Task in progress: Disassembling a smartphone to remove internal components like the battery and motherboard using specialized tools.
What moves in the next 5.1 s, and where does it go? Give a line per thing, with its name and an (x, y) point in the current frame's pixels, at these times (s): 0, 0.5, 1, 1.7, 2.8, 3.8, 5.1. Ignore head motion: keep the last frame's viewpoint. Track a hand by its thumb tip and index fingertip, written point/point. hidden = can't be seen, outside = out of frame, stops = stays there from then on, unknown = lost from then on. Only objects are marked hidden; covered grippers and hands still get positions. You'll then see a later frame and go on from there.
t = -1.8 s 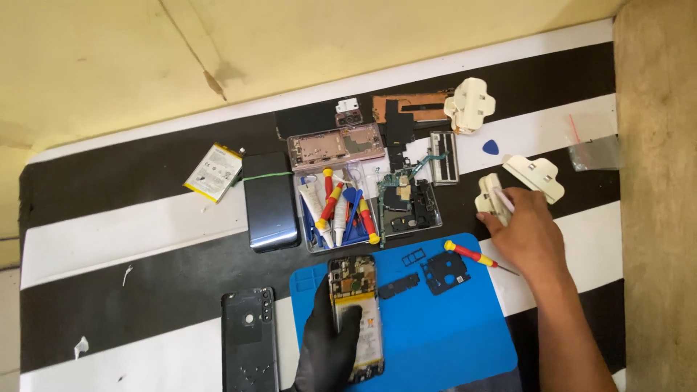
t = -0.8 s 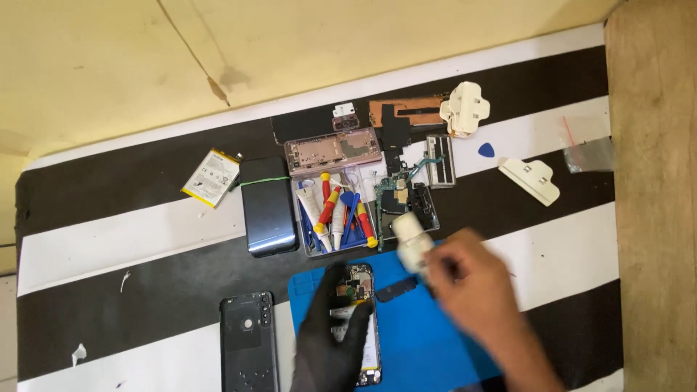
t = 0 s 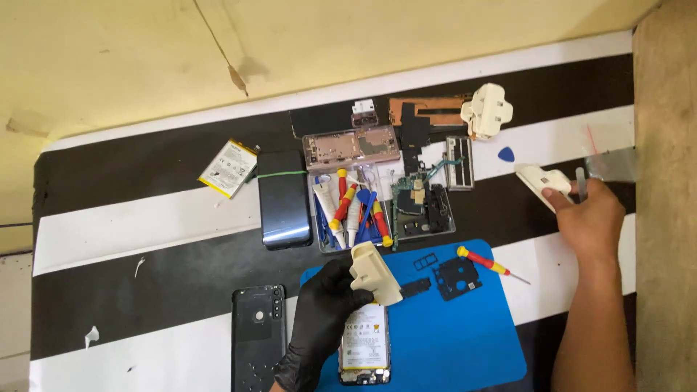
cream plastic clamp: (374, 272) (368, 277) (371, 273) (345, 258) (315, 117) stops
cream plastic clamp: (542, 184) (401, 281) (393, 283) (361, 275) (318, 105) stops
bunch of cream plastic clamps: (487, 110) (487, 110) (487, 110) (487, 110) (487, 110) (472, 88) (316, 85)
metal tweezers: (582, 183) (446, 274) hidden hidden (340, 82) (508, 57) (335, 102)
left hand: (371, 291)/(363, 258) (363, 292)/(356, 269) (373, 292)/(365, 257) (357, 283)/(341, 250) (344, 279)/(348, 252) (348, 279)/(352, 253) (351, 280)/(355, 255)
right hand: (550, 190)/(571, 195) (407, 297)/(416, 281) (389, 293)/(392, 273) (378, 298)/(366, 250) (331, 89)/(339, 99) (499, 70)/(502, 74) (340, 109)/(329, 88)

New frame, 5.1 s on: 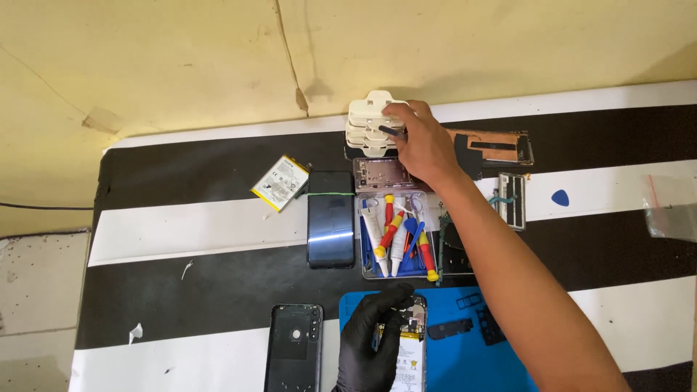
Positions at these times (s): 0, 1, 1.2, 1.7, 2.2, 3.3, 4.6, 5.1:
silver battery with black strips: (512, 200) (512, 200) (512, 200) (512, 200) (508, 203) (539, 161) (450, 113) (442, 122)
metal tweezers: (391, 132) hidden hidden hidden hidden (573, 157) (488, 95) (448, 129)
left hand: (398, 316)/(405, 291) (286, 232)/(260, 203) (282, 213)/(257, 171) (282, 210)/(271, 190) (297, 233)/(281, 211) (394, 341)/(398, 305) unknown
right hand: (395, 139)/(387, 118) (455, 208)/(454, 182) (514, 262)/(510, 237) (548, 278)/(548, 264) (509, 214)/(525, 199) (541, 175)/(545, 168) (466, 104)/(479, 97) (431, 135)/(465, 122)

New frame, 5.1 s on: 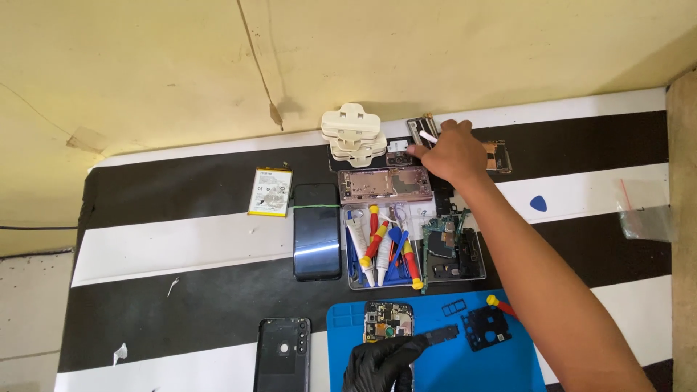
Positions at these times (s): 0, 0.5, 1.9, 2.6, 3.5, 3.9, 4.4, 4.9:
silver battery with black strips: (423, 131) (421, 131) (408, 143) (413, 145) stops
metal tweezers: (429, 137) hidden (417, 137) (453, 166) (468, 160) (514, 209) (499, 179) (484, 172)
right hand: (413, 143)/(445, 130) (422, 151)/(432, 132) (416, 156)/(405, 132) (437, 186)/(459, 160) (457, 170)/(467, 168) (511, 203)/(500, 201) (497, 178)/(491, 179) (479, 171)/(477, 178)

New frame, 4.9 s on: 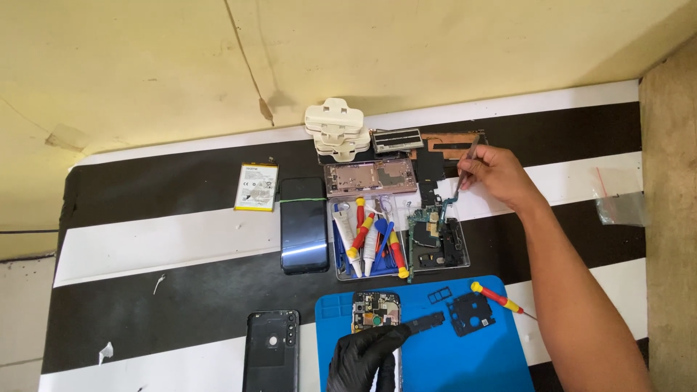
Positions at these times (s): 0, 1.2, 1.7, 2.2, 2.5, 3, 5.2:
metal tweezers: (466, 166) (436, 181) (481, 155) (468, 155) (460, 149) (508, 210) (522, 298)
teal flex cable: (443, 207) (446, 229) (436, 242) stops
left hand: (398, 355)/(402, 329) (396, 359)/(400, 331) (398, 341)/(403, 331) (394, 351)/(400, 326) (397, 356)/(400, 329) (393, 366)/(407, 339) outside/(356, 354)
right hand: (461, 164)/(460, 171) (433, 191)/(434, 199) (475, 151)/(471, 153) (465, 147)/(464, 157) (456, 143)/(456, 151) (506, 202)/(500, 203) (524, 292)/(514, 287)

